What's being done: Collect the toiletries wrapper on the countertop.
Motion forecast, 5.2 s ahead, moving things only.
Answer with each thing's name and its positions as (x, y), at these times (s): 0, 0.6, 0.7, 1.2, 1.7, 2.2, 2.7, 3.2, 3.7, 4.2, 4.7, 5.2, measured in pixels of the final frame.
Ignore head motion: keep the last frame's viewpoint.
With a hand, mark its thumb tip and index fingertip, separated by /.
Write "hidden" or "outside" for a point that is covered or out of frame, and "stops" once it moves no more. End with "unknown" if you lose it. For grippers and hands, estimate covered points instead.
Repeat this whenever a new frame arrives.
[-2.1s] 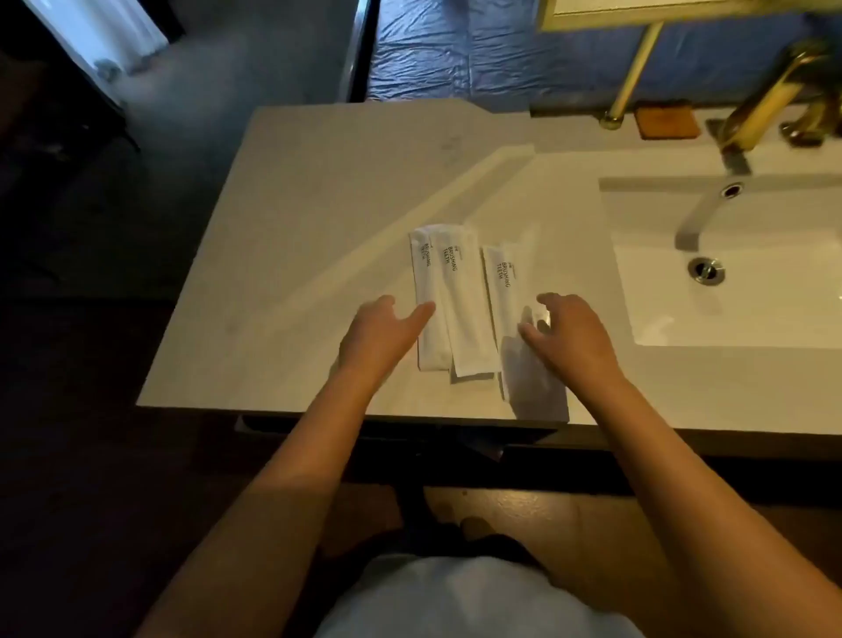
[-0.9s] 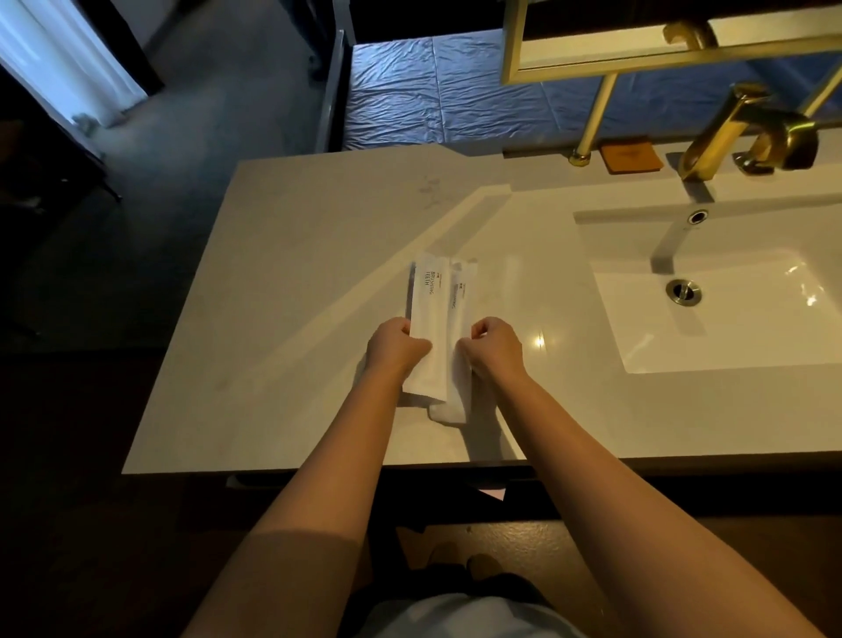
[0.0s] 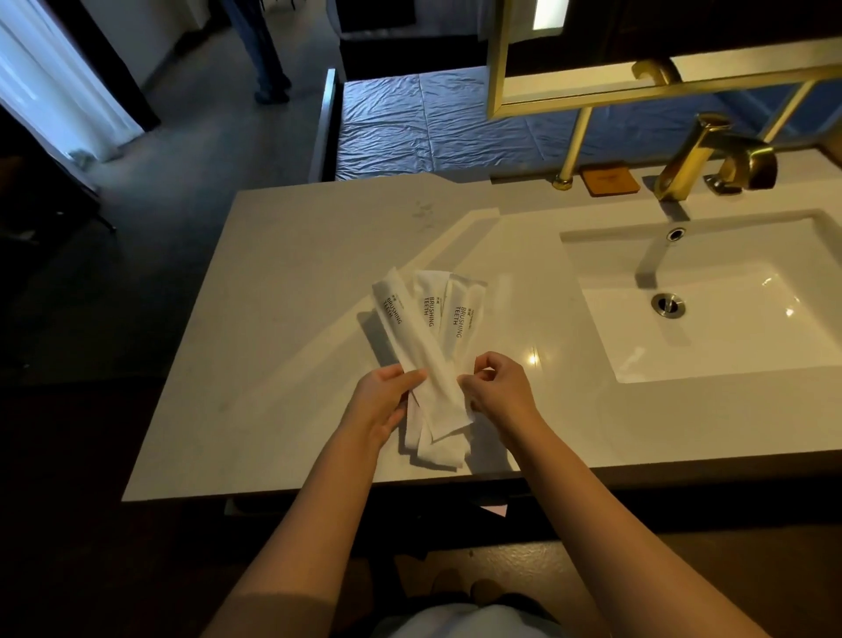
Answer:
white toothbrush packet: (429, 355) (499, 409) (536, 448) outside outside outside outside outside outside outside outside outside
white toothbrush packet: (421, 355) (483, 410) (520, 448) outside outside outside outside outside outside outside outside outside
white toothbrush packet: (455, 368) (601, 450) (661, 506) outside outside outside outside outside outside outside outside outside
left hand: (427, 377)/(427, 373) (482, 437)/(485, 427) (520, 474)/(523, 464) outside outside outside outside outside outside outside outside outside
right hand: (461, 382)/(471, 379) (610, 464)/(614, 461) (668, 524)/(676, 520) outside outside outside outside outside outside outside outside outside

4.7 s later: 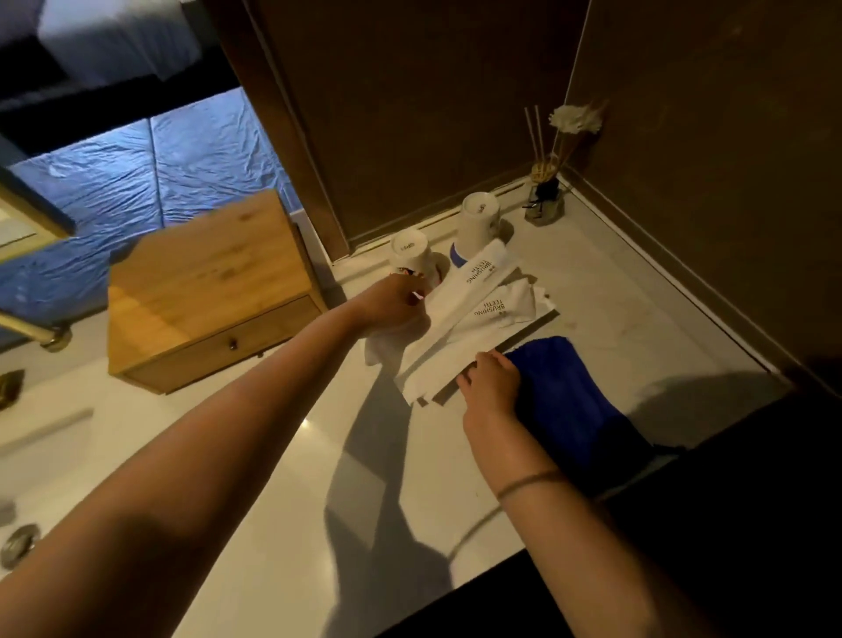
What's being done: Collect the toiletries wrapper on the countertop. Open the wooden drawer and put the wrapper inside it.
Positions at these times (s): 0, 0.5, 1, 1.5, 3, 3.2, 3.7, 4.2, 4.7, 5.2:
white toothbrush packet: (460, 329) (462, 344) (467, 324) (482, 316) (482, 316) (482, 316) (482, 316) (482, 316) (478, 320) (448, 315)
white toothbrush packet: (447, 300) (449, 311) (455, 297) (465, 298) stops
white toothbrush packet: (476, 349) (495, 350) (500, 335) (491, 345) stops
wooden drawer: (232, 346) (232, 346) (232, 346) (232, 346) (244, 420) (244, 426) (258, 447) stops
left hand: (423, 309)/(432, 291) (446, 402)/(451, 334) (454, 383)/(460, 322) (331, 370)/(337, 331) (176, 311)/(173, 276) stops
right hand: (474, 363)/(471, 353) (456, 384)/(467, 318) (462, 370)/(470, 301) (374, 350)/(382, 326) (239, 428)/(228, 452) (241, 431)/(229, 456) (254, 455)/(240, 480) (361, 387)/(365, 398) (457, 328)/(451, 317) (432, 323)/(426, 318)

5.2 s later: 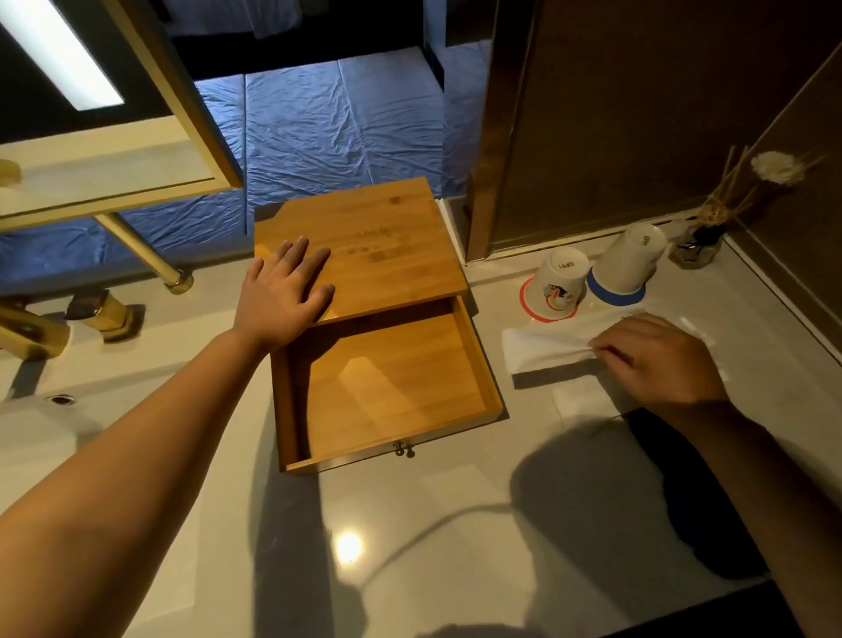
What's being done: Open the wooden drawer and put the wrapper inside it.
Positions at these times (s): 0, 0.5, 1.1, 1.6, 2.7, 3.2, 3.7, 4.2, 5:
white toothbrush packet: (599, 346) (391, 354) (376, 345) (371, 329) stops
white toothbrush packet: (598, 328) (598, 328) (598, 328) (598, 328) (597, 330) (539, 297) (374, 359) (375, 362) (373, 352)
right hand: (603, 354)/(593, 347) (391, 383)/(380, 377) (361, 384)/(351, 347) (354, 366)/(350, 321) (580, 351)/(566, 331) (517, 308)/(516, 294) (360, 379)/(347, 370) (370, 392)/(368, 356) (373, 380)/(371, 342)

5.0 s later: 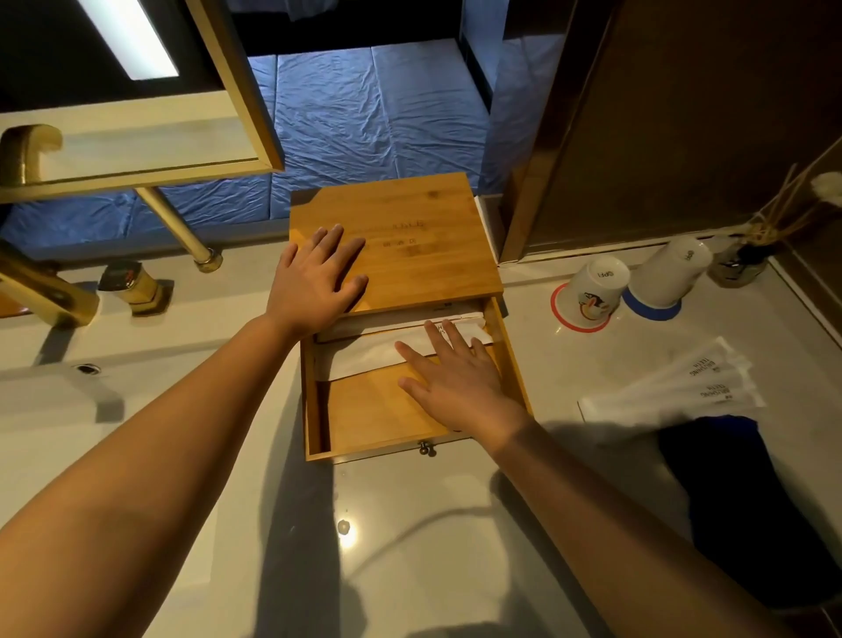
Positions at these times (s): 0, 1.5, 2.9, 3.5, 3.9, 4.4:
white toothbrush packet: (674, 406) (499, 354) (410, 381) (406, 374) stops
white toothbrush packet: (663, 383) (663, 383) (663, 383) (663, 383) (669, 389) (619, 396)
right hand: (400, 375)/(399, 337) (444, 381)/(441, 371) (403, 419)/(401, 373) (481, 390)/(467, 363) (624, 407)/(606, 382) (555, 405)/(549, 378)

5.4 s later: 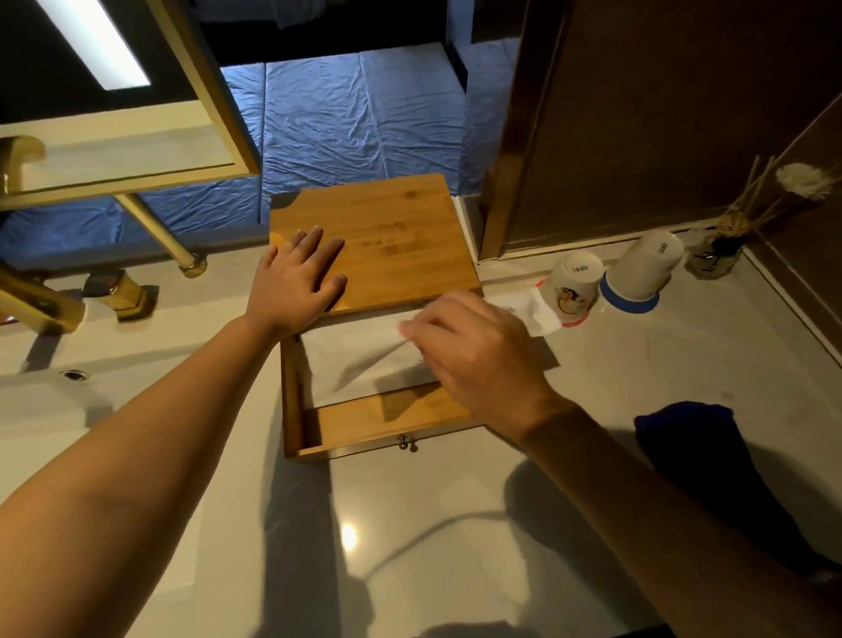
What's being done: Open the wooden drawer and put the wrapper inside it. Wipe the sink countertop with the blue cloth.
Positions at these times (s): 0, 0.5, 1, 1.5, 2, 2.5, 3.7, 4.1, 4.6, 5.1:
white toothbrush packet: (447, 342) (406, 382) (388, 405) (392, 410) (395, 412) (397, 412) (397, 412) hidden hidden hidden
wooden drawer: (400, 437) (400, 437) (400, 437) (400, 437) (400, 437) (401, 437) (389, 345) (386, 319) stops
left hand: (342, 273)/(338, 237) (342, 274)/(339, 236) (343, 273)/(339, 236) (341, 273)/(338, 236) (341, 272)/(338, 235) (342, 273)/(339, 236) (341, 272)/(338, 236) (341, 272)/(338, 237) (345, 277)/(338, 238) (507, 491)/(488, 447)
right hand: (413, 345)/(406, 329) (390, 406)/(380, 399) (355, 421)/(367, 395) (340, 411)/(373, 431) (382, 401)/(393, 363) (417, 441)/(402, 462) (383, 347)/(372, 365) (381, 321)/(370, 340) (407, 349)/(411, 359) (610, 458)/(599, 422)

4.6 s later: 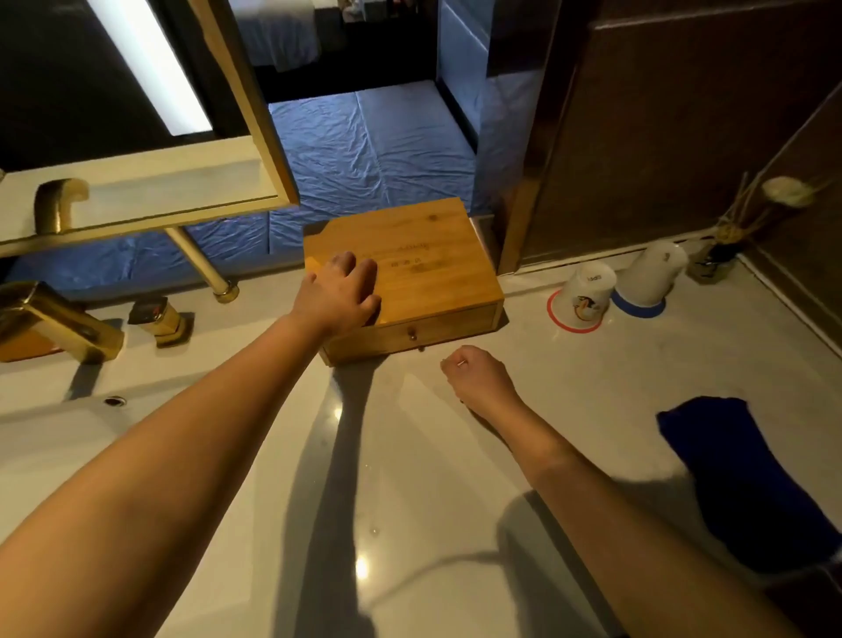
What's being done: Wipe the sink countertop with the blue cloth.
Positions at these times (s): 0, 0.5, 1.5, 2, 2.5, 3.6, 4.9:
blue cloth: (739, 476) (739, 476) (669, 482) (579, 519) (482, 560) (496, 565) (377, 561)
left hand: (378, 294)/(369, 259) (548, 484)/(524, 445) (610, 538)/(571, 475) (321, 607)/(296, 554) outside/(117, 591) outside/(118, 594) (128, 608)/(126, 563)
right hand: (440, 357)/(442, 368) (640, 448)/(626, 415) (711, 486)/(695, 493) (600, 533)/(573, 521) (459, 622)/(435, 580) (423, 606)/(474, 548) (352, 572)/(336, 547)

